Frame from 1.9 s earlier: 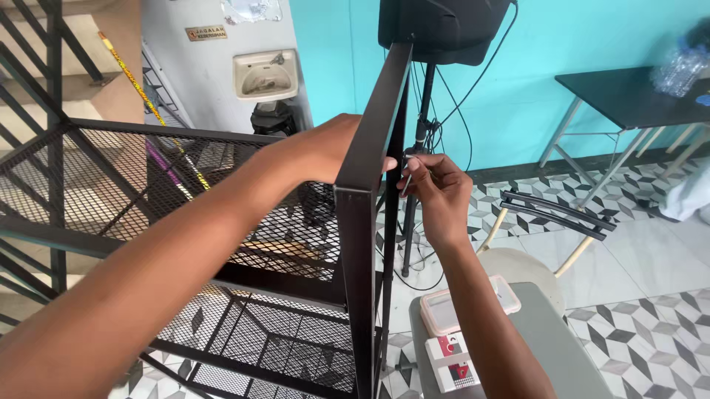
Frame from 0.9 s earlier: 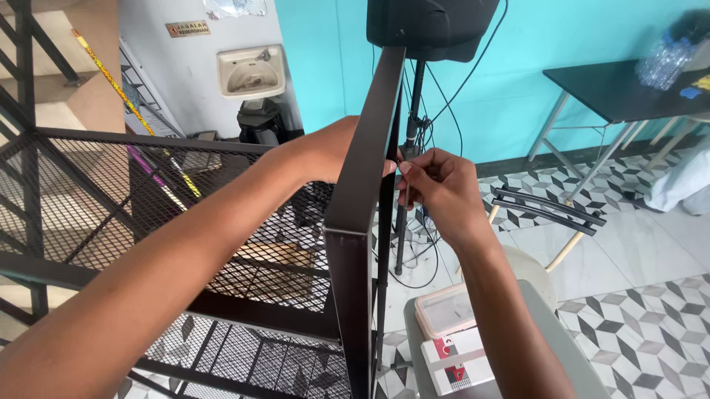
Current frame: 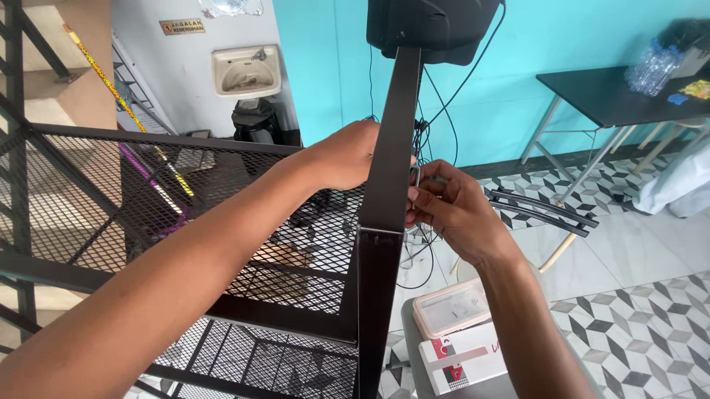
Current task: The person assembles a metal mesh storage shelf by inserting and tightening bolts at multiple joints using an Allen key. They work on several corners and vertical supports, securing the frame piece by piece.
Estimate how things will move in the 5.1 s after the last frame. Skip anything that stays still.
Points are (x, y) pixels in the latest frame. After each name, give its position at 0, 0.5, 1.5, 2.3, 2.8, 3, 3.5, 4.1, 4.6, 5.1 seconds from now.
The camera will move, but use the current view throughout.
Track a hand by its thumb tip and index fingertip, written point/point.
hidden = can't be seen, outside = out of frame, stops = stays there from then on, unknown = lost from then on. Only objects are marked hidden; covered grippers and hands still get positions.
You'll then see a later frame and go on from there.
black metal mesh shelf: (216, 272) (220, 267) (230, 275) (222, 271) (228, 270) (247, 262) (275, 258) (249, 256) (246, 254) (248, 249)
left hand: (407, 164)/(410, 160) (402, 165)/(396, 165) (443, 142)/(422, 133) (445, 146)/(416, 149) (416, 159)/(391, 171) (411, 174)/(399, 168) (424, 168)/(416, 161) (417, 169)/(408, 153) (413, 170)/(401, 161) (412, 167)/(401, 161)
right hand: (413, 189)/(409, 185) (417, 197)/(412, 187) (447, 136)/(442, 162) (448, 139)/(441, 154) (432, 140)/(425, 147) (437, 138)/(427, 148) (439, 145)/(427, 184) (428, 152)/(425, 171) (419, 142)/(417, 137) (424, 199)/(418, 201)

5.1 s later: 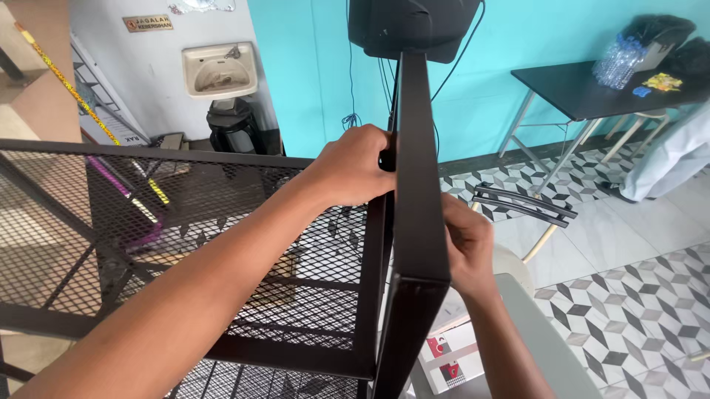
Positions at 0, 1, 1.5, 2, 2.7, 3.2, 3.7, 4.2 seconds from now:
black metal mesh shelf: (227, 283) (235, 284) (237, 288) (231, 286) (225, 290) stops
silver Allen key: hidden hidden (426, 172) (420, 191) (422, 167) (420, 195) (427, 164) (419, 183)
right hand: (428, 216)/(420, 217) (431, 196)/(425, 206) (438, 144)/(428, 167) (420, 209)/(411, 207) (431, 151)/(415, 165) (426, 212)/(409, 211) (450, 144)/(423, 151) (430, 187)/(417, 201)

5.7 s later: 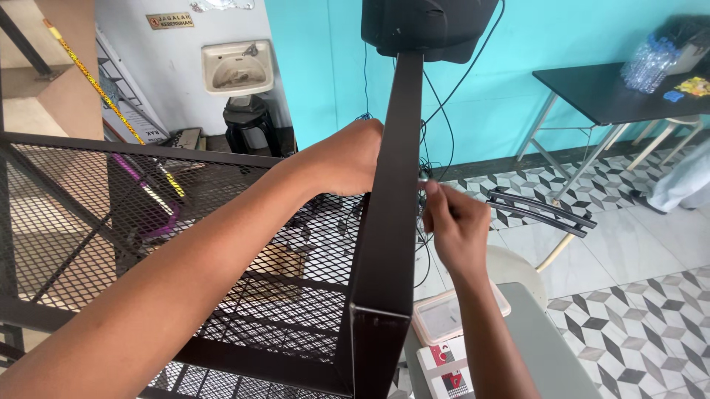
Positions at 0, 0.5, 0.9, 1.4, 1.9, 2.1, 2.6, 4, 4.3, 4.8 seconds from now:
black metal mesh shelf: (222, 283) (220, 282) (217, 280) (213, 285) (215, 282) (214, 283) (215, 282) (305, 330) stops
silver Allen key: (424, 184) (427, 198) (429, 171) (429, 169) (419, 196) (420, 191) (418, 187) (482, 322) outside outside
left hand: (405, 182)/(400, 167) (400, 182)/(396, 170) (407, 190)/(397, 171) (404, 185)/(395, 169) (394, 183)/(394, 169) (396, 186)/(393, 169) (396, 188)/(392, 175) (333, 368)/(343, 260) outside outside
right hand: (431, 183)/(417, 192) (430, 214)/(419, 222) (450, 148)/(431, 177) (443, 158)/(423, 173) (421, 206)/(413, 206) (418, 196)/(426, 190) (426, 183)/(421, 173) (492, 332)/(481, 315) outside outside

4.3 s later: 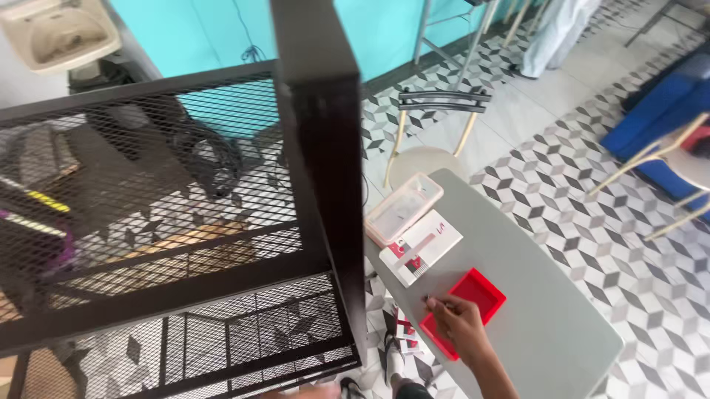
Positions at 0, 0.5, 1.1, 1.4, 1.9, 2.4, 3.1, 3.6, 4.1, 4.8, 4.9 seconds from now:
black metal mesh shelf: (189, 255) (189, 255) (189, 255) (189, 255) (189, 255) (144, 327) (84, 362) (138, 343) (192, 305) stops
silver Allen key: (440, 267) (476, 356) (501, 346) hidden hidden hidden hidden hidden hidden outside outside
left hand: (339, 393)/(345, 350) (453, 386)/(458, 383) (475, 370)/(478, 368) (441, 395)/(446, 393) outside outside outside outside outside outside outside
right hand: (433, 299)/(425, 300) (476, 358)/(469, 361) (507, 337)/(497, 334) (503, 372)/(488, 368) (421, 355)/(412, 349) (360, 321)/(370, 304) (374, 288)/(383, 281) (379, 251)/(387, 242) (342, 318)/(331, 308) outside outside

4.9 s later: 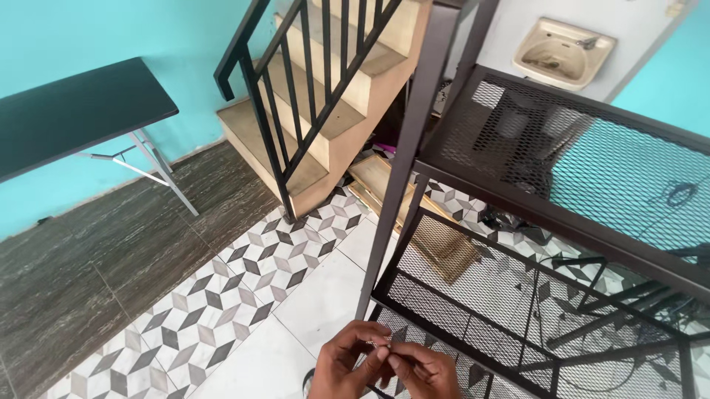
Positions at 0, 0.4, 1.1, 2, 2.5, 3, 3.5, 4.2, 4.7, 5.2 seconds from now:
black metal mesh shelf: (538, 266) (538, 266) (451, 257) (454, 255) (410, 233) (415, 236) (419, 236) (416, 236) (407, 222) (397, 211)
silver Allen key: (383, 348) (342, 283) (337, 192) (349, 193) (355, 205) (349, 199) (350, 196) (354, 195) (363, 212) (352, 216)
small black bolt: hidden hidden (347, 189) (364, 190) (375, 201) (368, 196) (368, 194) (371, 192) (381, 212) (373, 216)
left hand: (384, 351)/(384, 343) (341, 275)/(348, 268) (338, 186)/(343, 176) (344, 213)/(357, 181) (348, 223)/(355, 205) (347, 210)/(344, 201) (346, 207)/(344, 204) (346, 205)/(341, 217) (351, 218)/(365, 230) (345, 217)/(358, 224)
right hand: (392, 357)/(380, 346) (411, 300)/(401, 288) (360, 237)/(351, 232) (387, 244)/(389, 250) (344, 165)/(358, 166) (349, 169)/(364, 178) (352, 167)/(366, 174) (352, 165)/(366, 169) (342, 166)/(355, 177) (335, 168)/(351, 186)

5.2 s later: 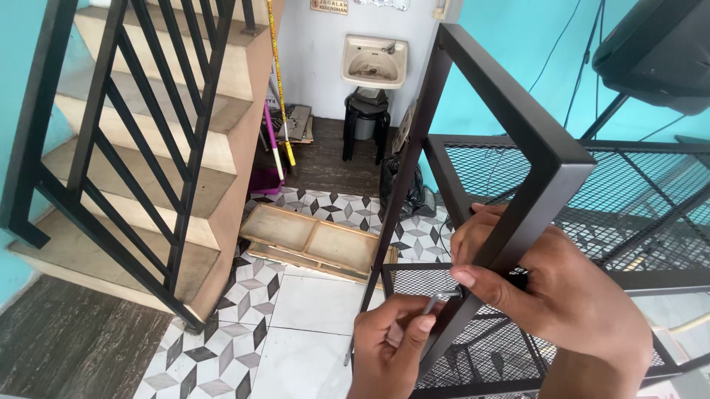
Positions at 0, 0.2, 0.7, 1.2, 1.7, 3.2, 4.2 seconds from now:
black metal mesh shelf: (544, 288) (537, 288) (523, 274) (552, 265) (577, 267) (607, 276) (613, 251)
silver Allen key: (430, 305) (429, 306) (407, 278) (399, 263) (412, 256) hidden (401, 195)
small black bolt: (456, 293) (452, 292) (429, 263) hidden hidden hidden hidden
left hand: (431, 312)/(437, 308) (428, 316)/(410, 329) (434, 284)/(394, 316) (428, 261)/(415, 296) (440, 254)/(426, 292) (397, 192)/(406, 248) (389, 190)/(398, 244)
right hand: (454, 278)/(482, 288) (447, 280)/(474, 285) (422, 244)/(440, 246) (413, 222)/(431, 228) (424, 215)/(436, 211) (442, 219)/(442, 213) (437, 205)/(428, 198)

